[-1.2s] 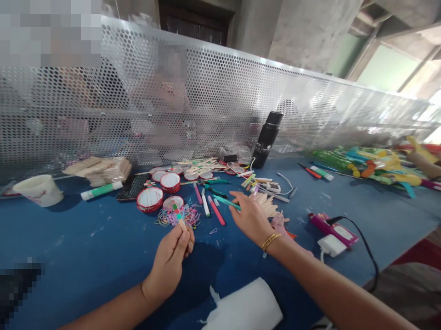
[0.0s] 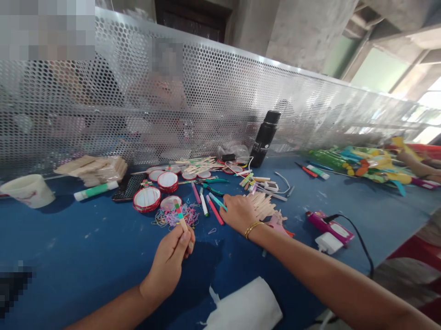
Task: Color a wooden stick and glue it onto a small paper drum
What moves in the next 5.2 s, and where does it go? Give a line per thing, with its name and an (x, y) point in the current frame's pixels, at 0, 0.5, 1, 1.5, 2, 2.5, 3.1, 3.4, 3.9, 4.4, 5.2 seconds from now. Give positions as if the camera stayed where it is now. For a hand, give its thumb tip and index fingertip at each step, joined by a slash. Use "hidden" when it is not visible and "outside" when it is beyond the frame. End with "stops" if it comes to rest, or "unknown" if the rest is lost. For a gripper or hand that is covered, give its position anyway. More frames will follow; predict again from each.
pink hot glue gun: (278, 225) (278, 225) (278, 225) (278, 225) (278, 225) (278, 225) (278, 225) (278, 225) (285, 229) (298, 204) (258, 135)
left hand: (192, 229)/(192, 247) (192, 231)/(193, 247) (192, 230)/(192, 247) (192, 230)/(193, 246) (192, 230)/(193, 247) (193, 229)/(193, 246) (194, 226)/(192, 244) (196, 224)/(193, 238) (197, 225)/(194, 237) (197, 225)/(194, 236) (191, 228)/(193, 241)
right hand: (223, 207)/(226, 206) (219, 196)/(223, 196) (223, 190)/(226, 190) (200, 208)/(203, 206) (193, 207)/(192, 202) (198, 208)/(197, 205) (200, 198)/(193, 197) (223, 187)/(228, 187) (292, 240)/(293, 236) (300, 213)/(293, 197) (244, 161)/(247, 163)

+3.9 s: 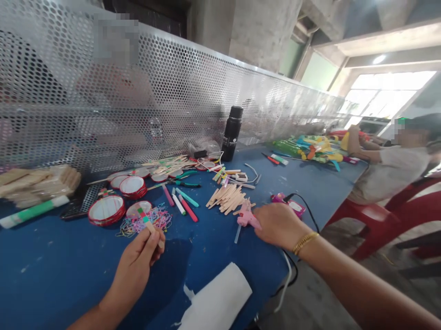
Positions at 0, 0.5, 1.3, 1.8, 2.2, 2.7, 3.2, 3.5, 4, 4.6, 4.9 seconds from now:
wooden stick with colored stripes: (147, 221) (147, 220) (143, 226) (128, 212) (121, 206) (140, 211) (140, 209) (141, 211) (139, 229) (151, 220) (146, 222)
pink hot glue gun: (247, 217) (250, 192) (192, 132) (186, 159) (152, 196) (187, 162) (199, 166) (199, 155) (167, 214) (180, 206) (174, 207)
plain wooden stick: hidden hidden (189, 147) (181, 171) (165, 235) (156, 240) (146, 245) (140, 248) stops
left hand: (163, 230)/(163, 244) (163, 231)/(164, 242) (156, 235)/(163, 248) (148, 221)/(157, 224) (143, 213)/(153, 211) (155, 222)/(161, 233) (155, 220)/(161, 228) (158, 219)/(166, 221) (157, 228)/(168, 222) (138, 216)/(140, 218) (135, 214)/(137, 216)
right hand: (258, 225)/(259, 221) (261, 200)/(255, 187) (205, 159)/(210, 160) (198, 180)/(204, 183) (185, 202)/(190, 201) (203, 174)/(205, 176) (202, 181)/(204, 173) (196, 168)/(194, 171) (161, 232)/(172, 219) (168, 227)/(177, 223) (170, 221)/(175, 220)

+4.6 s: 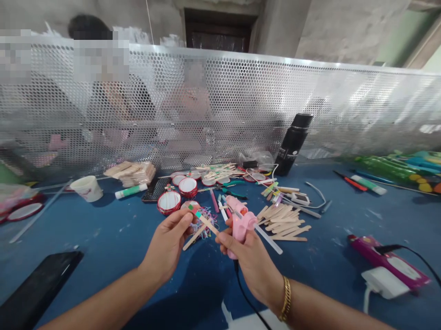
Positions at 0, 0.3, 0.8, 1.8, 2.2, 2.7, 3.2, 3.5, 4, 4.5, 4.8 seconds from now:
wooden stick with colored stripes: (203, 219) (199, 219) (195, 221) (195, 222) (194, 221) (193, 220) (191, 218) (191, 218) (188, 215) (186, 212) (184, 211)
pink hot glue gun: (240, 219) (236, 220) (226, 232) (225, 235) (224, 236) (225, 236) (224, 238) (224, 238) (223, 241) stops
left hand: (195, 213)/(195, 214) (193, 210)/(193, 211) (191, 210)/(189, 216) (192, 212)/(190, 216) (191, 211)/(190, 216) (190, 209)/(189, 214) (187, 207)/(188, 211) (186, 206)/(188, 210) (183, 205)/(184, 209) (182, 202)/(183, 206) (180, 201)/(183, 204)
right hand: (217, 231)/(224, 228) (220, 225)/(222, 225) (224, 243)/(215, 245) (222, 248)/(220, 258) (221, 247)/(219, 257) (222, 248)/(220, 258) (221, 250)/(219, 260) (221, 250)/(219, 260) (218, 254)/(216, 262) (218, 255)/(214, 260) (217, 256)/(209, 255)

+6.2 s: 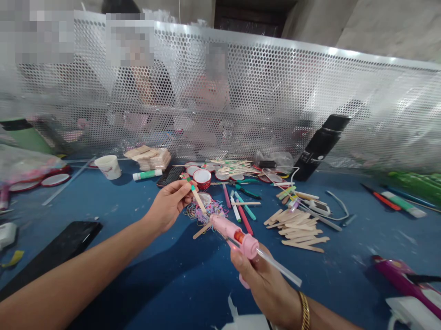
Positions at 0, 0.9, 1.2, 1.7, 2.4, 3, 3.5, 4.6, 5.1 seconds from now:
pink hot glue gun: (236, 236) (237, 236) (237, 237) (239, 236) (238, 237) (237, 237) (236, 239) (300, 210) (293, 243)
left hand: (193, 185)/(191, 189) (195, 185)/(194, 190) (197, 188)/(196, 192) (201, 193)/(200, 195) (198, 189)/(197, 193) (197, 187)/(195, 191) (198, 188)/(196, 191) (192, 180)/(192, 182) (198, 185)/(197, 185)
right hand: (231, 249)/(222, 245) (231, 249)/(226, 256) (232, 251)/(231, 264) (232, 250)/(230, 262) (232, 252)/(228, 258) (232, 252)/(232, 264) (231, 252)/(237, 269) (281, 228)/(279, 220) (307, 253)/(295, 234)

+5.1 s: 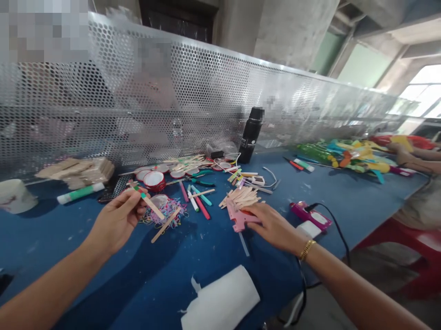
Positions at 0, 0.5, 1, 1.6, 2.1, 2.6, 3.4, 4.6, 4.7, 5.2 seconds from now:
wooden stick with colored stripes: (147, 201) (138, 197) (129, 196) (133, 197) (130, 195) (135, 198) (155, 217) (189, 189) (185, 194) (174, 198)
pink hot glue gun: (239, 218) (233, 231) (231, 239) stops
small red-rimmed paper drum: (159, 201) (159, 201) (159, 201) (160, 202) (163, 192) (164, 193) (148, 210) (156, 215) (160, 221) (167, 223)
left hand: (143, 193)/(142, 193) (130, 189)/(130, 193) (119, 186)/(121, 189) (121, 187)/(125, 189) (119, 186)/(124, 189) (125, 189)/(127, 191) (154, 207)/(154, 208) (165, 209)/(160, 202) (168, 211)/(162, 210) (169, 216)/(161, 217)
right hand: (249, 222)/(240, 211) (233, 215)/(226, 209) (163, 200)/(170, 201) (165, 194)/(168, 190) (175, 188)/(174, 184) (182, 190)/(180, 191) (166, 203)/(175, 199) (190, 169)/(193, 176) (187, 173)/(190, 180) (176, 185)/(178, 193)

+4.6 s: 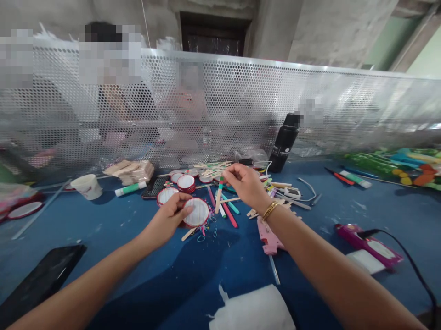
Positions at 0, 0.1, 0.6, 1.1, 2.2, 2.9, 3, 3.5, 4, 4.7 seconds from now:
wooden stick with colored stripes: (220, 192) (216, 196) (206, 199) (205, 200) (204, 200) (198, 197) (197, 197) (195, 196) stops
small red-rimmed paper drum: (196, 212) (198, 218) (204, 222) (205, 220) (203, 223) (198, 218) (197, 217) (201, 215) (199, 217) (194, 215)
left hand: (199, 208)/(193, 201) (201, 210)/(195, 209) (201, 215)/(194, 215) (201, 214)/(194, 216) (202, 214)/(193, 218) (197, 210)/(190, 214) (197, 209)/(188, 212) (195, 208)/(195, 208) (202, 219)/(197, 211) (196, 216)/(192, 206)
right hand: (222, 173)/(224, 180) (219, 177)/(221, 183) (209, 187)/(210, 194) (208, 188)/(209, 195) (206, 191)/(207, 198) (198, 210)/(200, 194) (198, 213)/(200, 195) (204, 210)/(204, 195) (201, 213)/(201, 198) (206, 195)/(208, 192)

